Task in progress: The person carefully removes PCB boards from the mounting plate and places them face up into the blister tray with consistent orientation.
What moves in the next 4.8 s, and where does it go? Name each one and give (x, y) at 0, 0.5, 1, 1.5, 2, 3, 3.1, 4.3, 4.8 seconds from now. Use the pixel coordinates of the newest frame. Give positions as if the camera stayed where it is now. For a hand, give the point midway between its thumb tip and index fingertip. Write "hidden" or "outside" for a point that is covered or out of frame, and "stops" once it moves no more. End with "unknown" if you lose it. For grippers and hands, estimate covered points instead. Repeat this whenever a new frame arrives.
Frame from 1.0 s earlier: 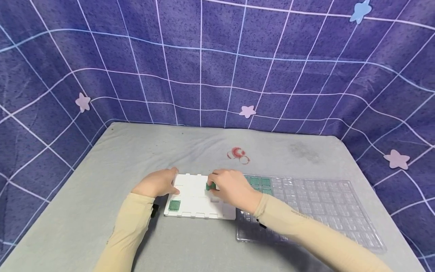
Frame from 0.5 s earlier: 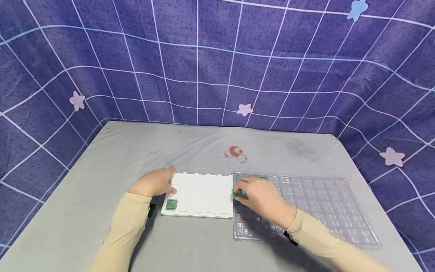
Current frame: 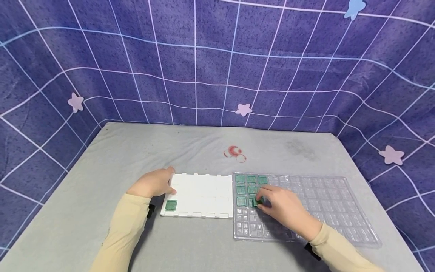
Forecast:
small green square PCB: (258, 202) (268, 206) (265, 203) stops
right hand: (253, 204) (262, 208) (261, 206) (262, 205) (259, 205) (199, 205) (193, 205) (169, 206) (168, 203)

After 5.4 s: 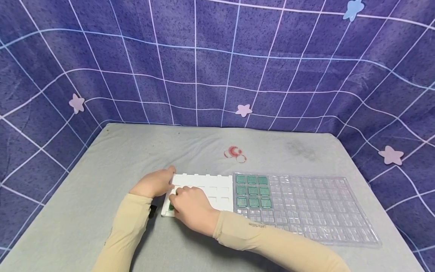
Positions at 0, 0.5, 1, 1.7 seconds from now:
small green square PCB: (172, 206) (183, 208) (212, 211) (251, 217)
right hand: (173, 206) (185, 210) (210, 213) (247, 218)

